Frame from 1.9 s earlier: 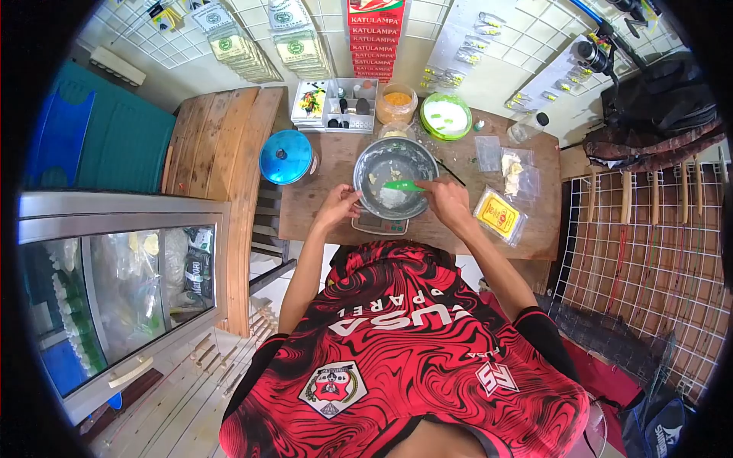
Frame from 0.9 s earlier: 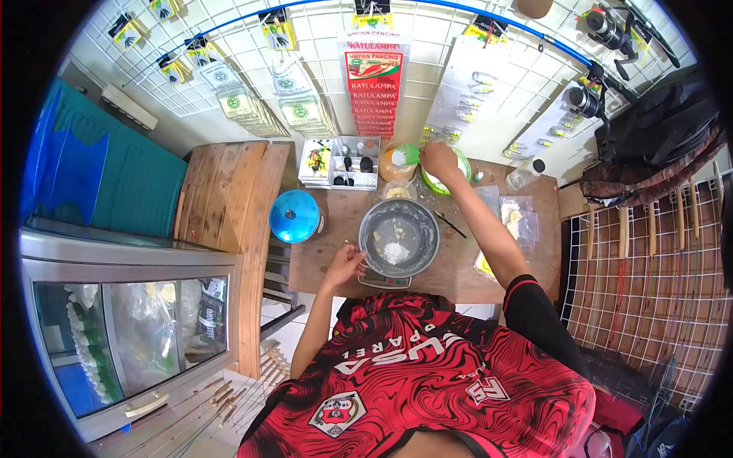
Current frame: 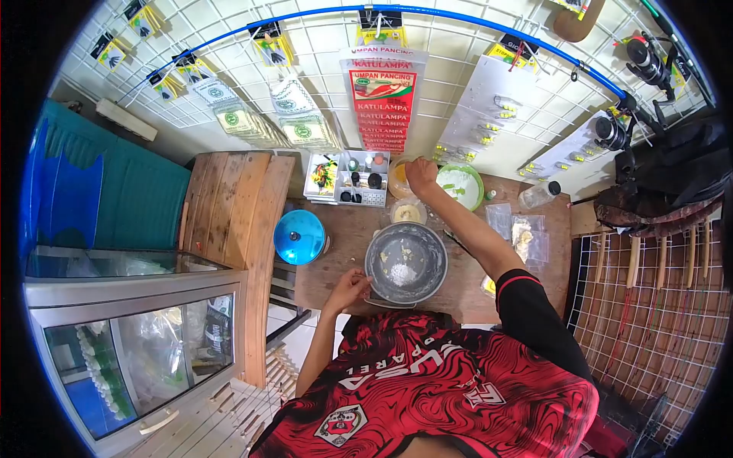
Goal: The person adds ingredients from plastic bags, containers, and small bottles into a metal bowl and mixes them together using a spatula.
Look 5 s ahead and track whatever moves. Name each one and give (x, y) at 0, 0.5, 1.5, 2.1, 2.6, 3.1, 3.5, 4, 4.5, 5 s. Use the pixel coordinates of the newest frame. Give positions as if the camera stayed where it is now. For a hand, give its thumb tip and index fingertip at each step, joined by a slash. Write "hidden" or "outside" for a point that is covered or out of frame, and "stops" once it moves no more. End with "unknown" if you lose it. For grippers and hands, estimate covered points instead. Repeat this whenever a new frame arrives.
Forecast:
green plastic spatula: (404, 172) (407, 172) (414, 173) (422, 172) (422, 241) (418, 274) (414, 278) (423, 266) (428, 216) (420, 214)
right hand: (412, 169)/(414, 172) (407, 169)/(407, 170) (428, 168)/(429, 167) (435, 177)/(437, 174) (443, 247)/(444, 241) (437, 283)/(432, 274) (439, 287)/(431, 280) (446, 280)/(444, 269) (444, 221)/(446, 214) (432, 215)/(433, 214)

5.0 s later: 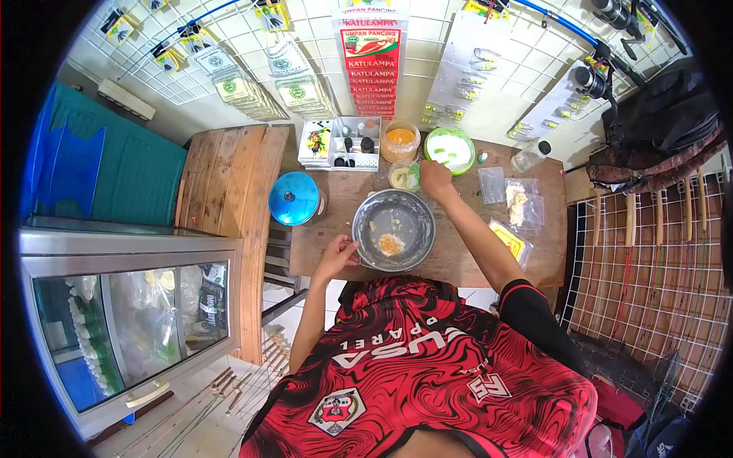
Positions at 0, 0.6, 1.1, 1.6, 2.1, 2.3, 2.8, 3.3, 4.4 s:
green plastic spatula: (412, 174) (425, 176) (422, 178) (423, 178) (429, 177) (431, 182) (409, 238) (409, 242) (414, 217)
left hand: (356, 242)/(354, 242) (356, 241)/(354, 239) (355, 240)/(353, 239) (356, 240)/(353, 239) (356, 240)/(354, 239) (356, 241)/(354, 239) (357, 239)/(354, 237) (357, 239)/(355, 237) (359, 240)/(352, 225)
right hand: (424, 174)/(425, 173) (438, 177)/(438, 175) (433, 181)/(437, 181) (435, 183)/(436, 181) (448, 184)/(446, 180) (453, 193)/(451, 188) (430, 249)/(427, 242) (433, 253)/(428, 246) (431, 235)/(438, 214)

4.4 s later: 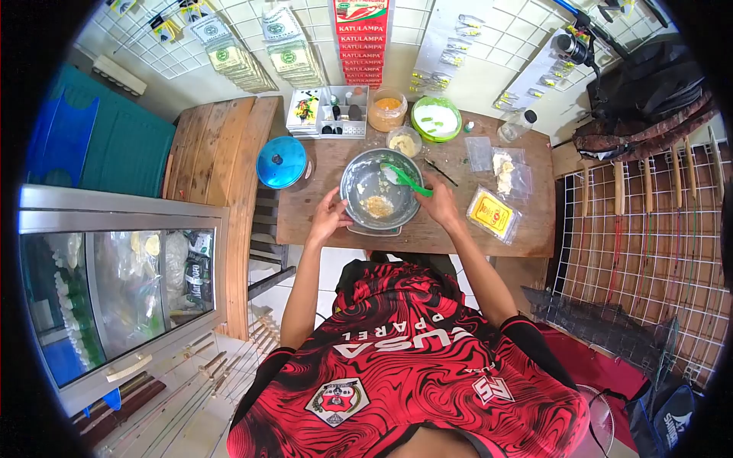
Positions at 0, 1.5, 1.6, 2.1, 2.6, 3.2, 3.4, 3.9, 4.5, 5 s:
green plastic spatula: (401, 177) (463, 194) (464, 191) (486, 184) (468, 182) (468, 194) (464, 197) (464, 196) (472, 197) (476, 184)
metal mixing bowl: (381, 189) (455, 200) (457, 200) (463, 198) (465, 203) (467, 201) (469, 201) (472, 200) (471, 197) (464, 193)
left hand: (346, 201)/(339, 188) (424, 204)/(419, 189) (425, 205)/(420, 190) (428, 202)/(426, 184) (428, 205)/(428, 187) (429, 205)/(429, 186) (432, 202)/(432, 184) (432, 203)/(433, 184) (431, 202)/(431, 184) (427, 199)/(421, 183)
right hand: (418, 196)/(425, 176) (475, 207)/(475, 199) (477, 207)/(476, 199) (495, 203)/(495, 194) (480, 198)/(477, 188) (483, 209)/(477, 196) (478, 210)/(474, 199) (478, 212)/(474, 199) (483, 215)/(483, 203) (484, 200)/(486, 194)

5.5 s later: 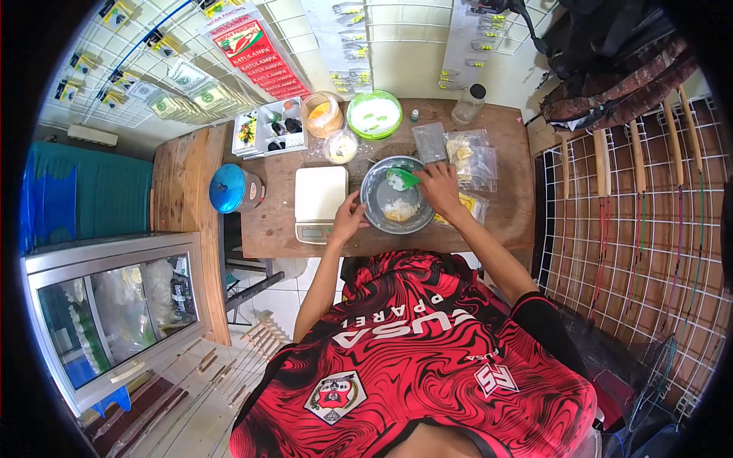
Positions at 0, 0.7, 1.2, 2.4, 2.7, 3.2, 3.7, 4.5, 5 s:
clear plastic bottle: (467, 106) (468, 106) (458, 113) (395, 182) (381, 182) (374, 196) stops
black bottle cap: (478, 92) (478, 92) (476, 100) (422, 166) (438, 151) (416, 189) (414, 196) stops
left hand: (364, 206)/(359, 191) (354, 186)/(353, 176) (395, 161)/(386, 136) (398, 209)/(390, 171) (385, 210)/(372, 170) (369, 221)/(371, 177) (363, 224)/(370, 183) stops
right hand: (422, 181)/(418, 174) (470, 97)/(484, 85) (465, 105)/(482, 94) (430, 179)/(417, 153) (441, 170)/(431, 141) (419, 204)/(413, 175) (415, 210)/(413, 184) stops

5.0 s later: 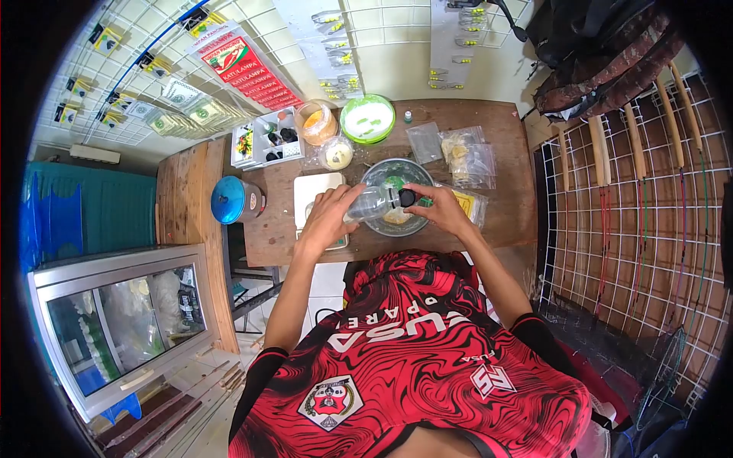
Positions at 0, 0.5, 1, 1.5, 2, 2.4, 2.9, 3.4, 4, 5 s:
clear plastic bottle: (369, 203) (367, 203) (366, 203) (367, 203) (368, 203) (367, 203) (367, 203) (367, 201) (358, 206) (347, 216)
left hand: (353, 227)/(364, 186) (351, 225)/(361, 185) (348, 224)/(361, 184) (347, 224)/(360, 185) (348, 224)/(363, 185) (348, 224)/(363, 185) (347, 223)/(362, 184) (350, 223)/(360, 183) (360, 226)/(351, 187) (350, 239)/(338, 198)
right hand: (408, 212)/(405, 186) (408, 213)/(405, 187) (407, 213)/(404, 189) (407, 213)/(405, 189) (408, 214)/(406, 190) (407, 215)/(405, 190) (406, 213)/(404, 188) (408, 212)/(406, 187) (412, 214)/(407, 189) (414, 217)/(399, 200)

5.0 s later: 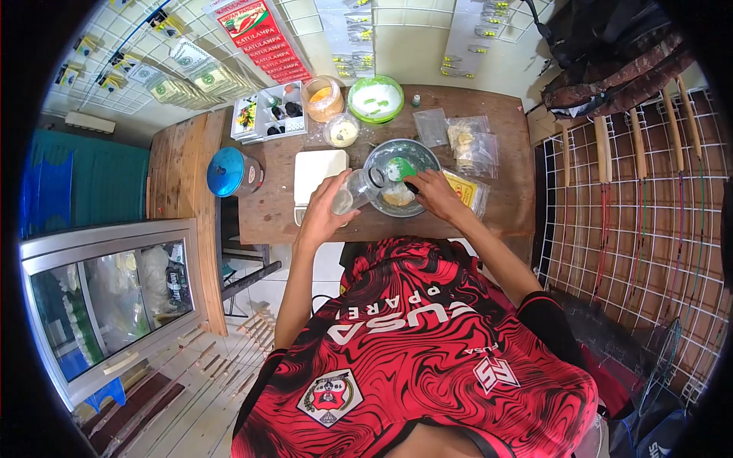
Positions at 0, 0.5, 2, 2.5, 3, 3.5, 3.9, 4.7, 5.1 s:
clear plastic bottle: (356, 190) (365, 183) (363, 179) (365, 177) (366, 176) (368, 175) (368, 175) (352, 182) (351, 184)
left hand: (357, 214)/(349, 171) (356, 205)/(359, 162) (342, 195)/(362, 158) unknown
right hand: (420, 198)/(407, 179) (418, 194)/(422, 169) (397, 195)/(403, 170) (398, 195)/(404, 172) (399, 193)/(404, 169) (400, 193)/(405, 170) (404, 191)/(409, 167) (414, 202)/(414, 178) (416, 202)/(417, 179)

